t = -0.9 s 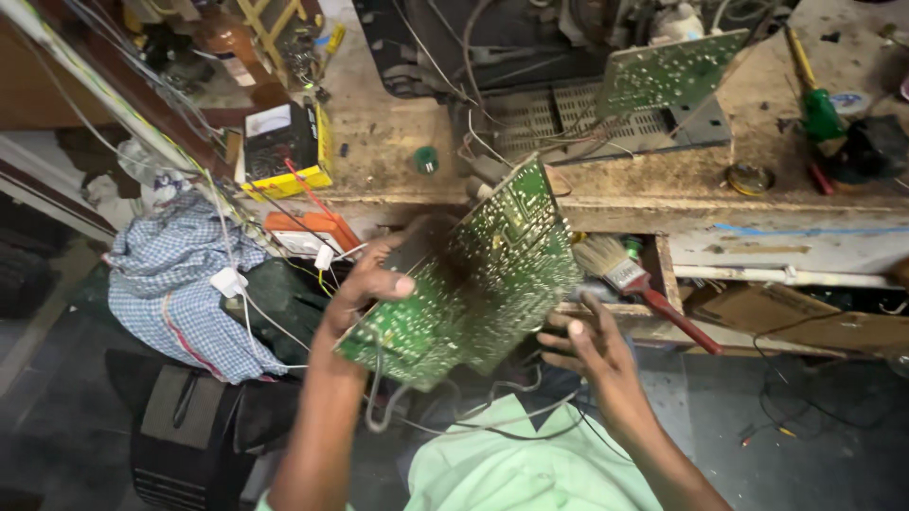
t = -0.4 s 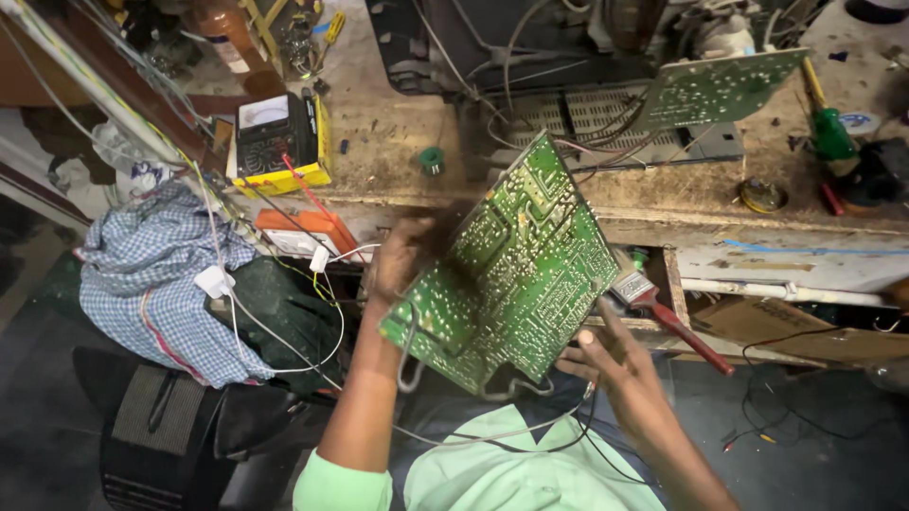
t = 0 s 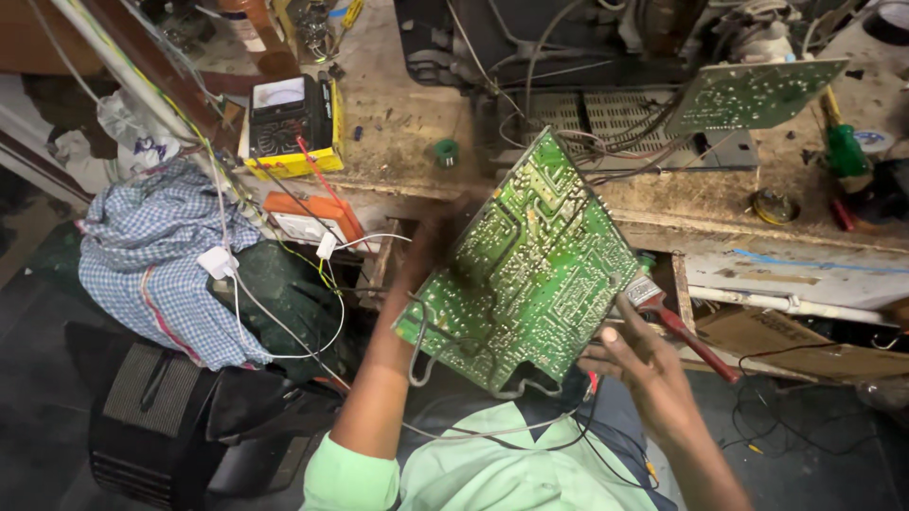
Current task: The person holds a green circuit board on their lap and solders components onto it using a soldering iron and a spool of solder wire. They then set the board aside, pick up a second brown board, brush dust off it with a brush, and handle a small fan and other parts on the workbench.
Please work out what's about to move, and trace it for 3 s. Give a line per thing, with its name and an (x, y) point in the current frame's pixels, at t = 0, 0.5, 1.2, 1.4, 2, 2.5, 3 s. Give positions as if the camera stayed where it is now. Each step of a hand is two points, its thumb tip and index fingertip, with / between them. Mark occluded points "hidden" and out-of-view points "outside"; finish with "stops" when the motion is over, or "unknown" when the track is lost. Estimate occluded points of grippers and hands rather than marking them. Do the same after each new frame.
large green circuit board: (523, 273) (516, 266) (547, 260) (548, 261) (539, 258) stops
left hand: (462, 194)/(496, 193) (481, 219)/(498, 212) (530, 205)/(531, 202) (534, 210)/(537, 193) (530, 206)/(538, 194) (534, 192)/(546, 188) (525, 210)/(540, 203)
right hand: (608, 336)/(615, 296) (605, 340)/(617, 303) outside outside outside outside outside

